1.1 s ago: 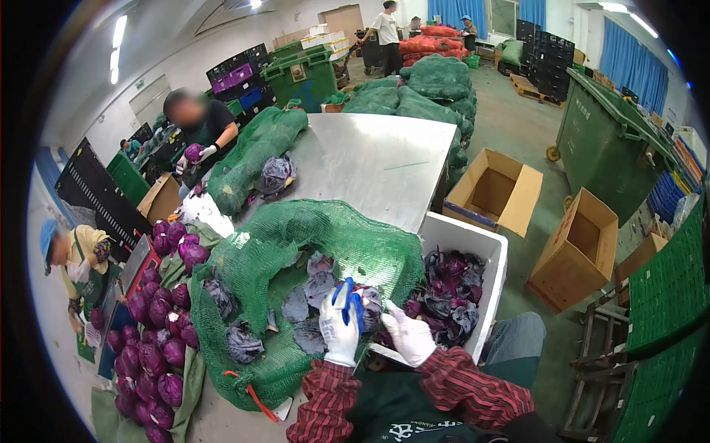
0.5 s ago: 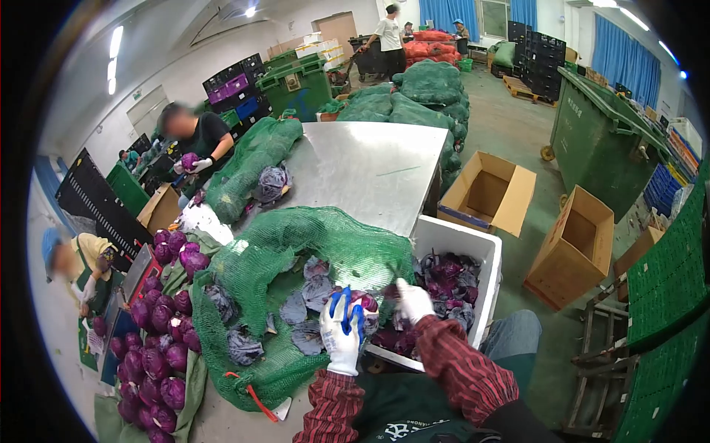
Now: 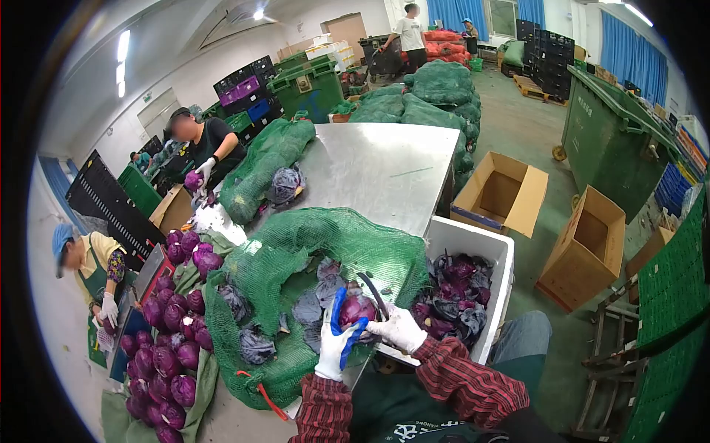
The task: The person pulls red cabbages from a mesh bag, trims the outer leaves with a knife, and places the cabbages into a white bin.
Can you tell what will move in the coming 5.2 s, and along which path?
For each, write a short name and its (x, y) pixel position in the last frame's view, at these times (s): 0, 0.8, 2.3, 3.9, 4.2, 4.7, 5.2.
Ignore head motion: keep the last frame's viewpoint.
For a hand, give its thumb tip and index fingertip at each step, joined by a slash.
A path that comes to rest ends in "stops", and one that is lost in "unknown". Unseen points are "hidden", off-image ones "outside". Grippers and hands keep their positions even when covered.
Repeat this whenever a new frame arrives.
red cabbage: (356, 312) (367, 313) (370, 303) (348, 327) (329, 319) (344, 340) (349, 350)
trimming knife: (376, 297) (391, 288) (379, 272) (382, 283) (428, 274) (375, 313) (392, 325)
left hand: (367, 321)/(343, 292) (375, 333)/(356, 298) (384, 326)/(367, 285) (356, 339)/(328, 301) (305, 328)/(313, 302) (347, 348)/(340, 322) (321, 354)/(331, 332)
right hand: (364, 326)/(371, 300) (398, 287)/(404, 286) (369, 304)/(382, 292) (373, 307)/(375, 311) (406, 282)/(410, 292) (357, 336)/(359, 317) (380, 333)/(382, 346)

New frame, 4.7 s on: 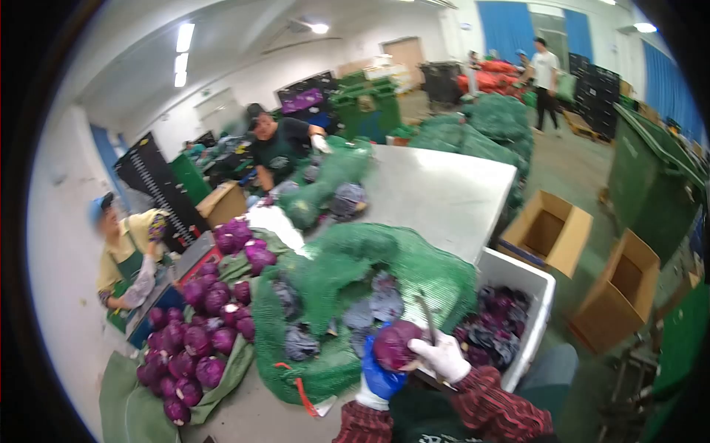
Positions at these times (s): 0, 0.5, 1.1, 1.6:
red cabbage: (397, 346) (398, 357) (210, 327) hidden
trimming knife: (429, 324) (443, 338) hidden hidden
left hand: (401, 352)/(396, 329) (371, 357)/(382, 339) (187, 331)/(204, 315) (316, 379)/(332, 365)
right hand: (411, 343)/(413, 327) (430, 344)/(430, 356) (515, 345)/(521, 344) (506, 346)/(509, 344)

